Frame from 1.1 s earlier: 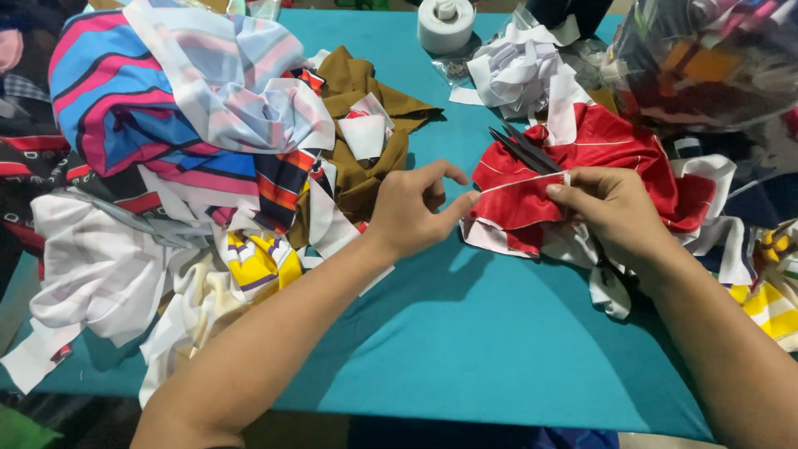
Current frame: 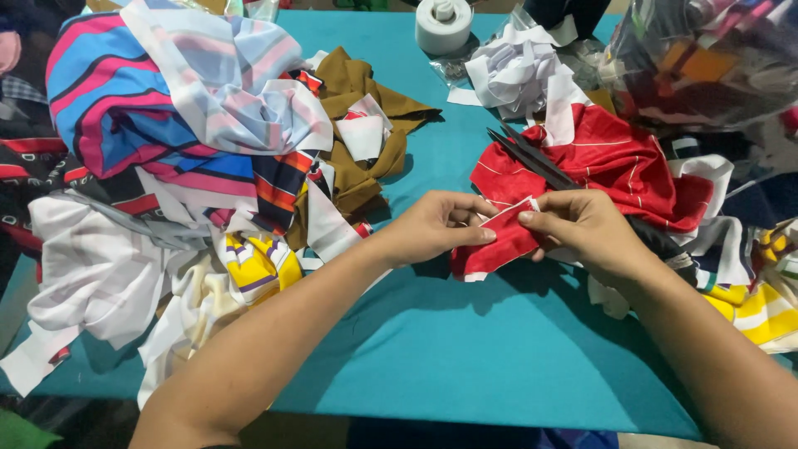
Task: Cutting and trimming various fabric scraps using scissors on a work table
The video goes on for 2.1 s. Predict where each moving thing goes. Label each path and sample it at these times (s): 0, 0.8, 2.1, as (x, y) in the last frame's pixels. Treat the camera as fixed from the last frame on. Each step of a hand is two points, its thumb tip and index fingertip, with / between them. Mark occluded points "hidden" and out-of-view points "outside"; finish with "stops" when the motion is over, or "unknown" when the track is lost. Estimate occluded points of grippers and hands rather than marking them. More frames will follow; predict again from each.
right hand: (524, 221)/(520, 226) (518, 217)/(516, 211) (508, 222)/(507, 214)

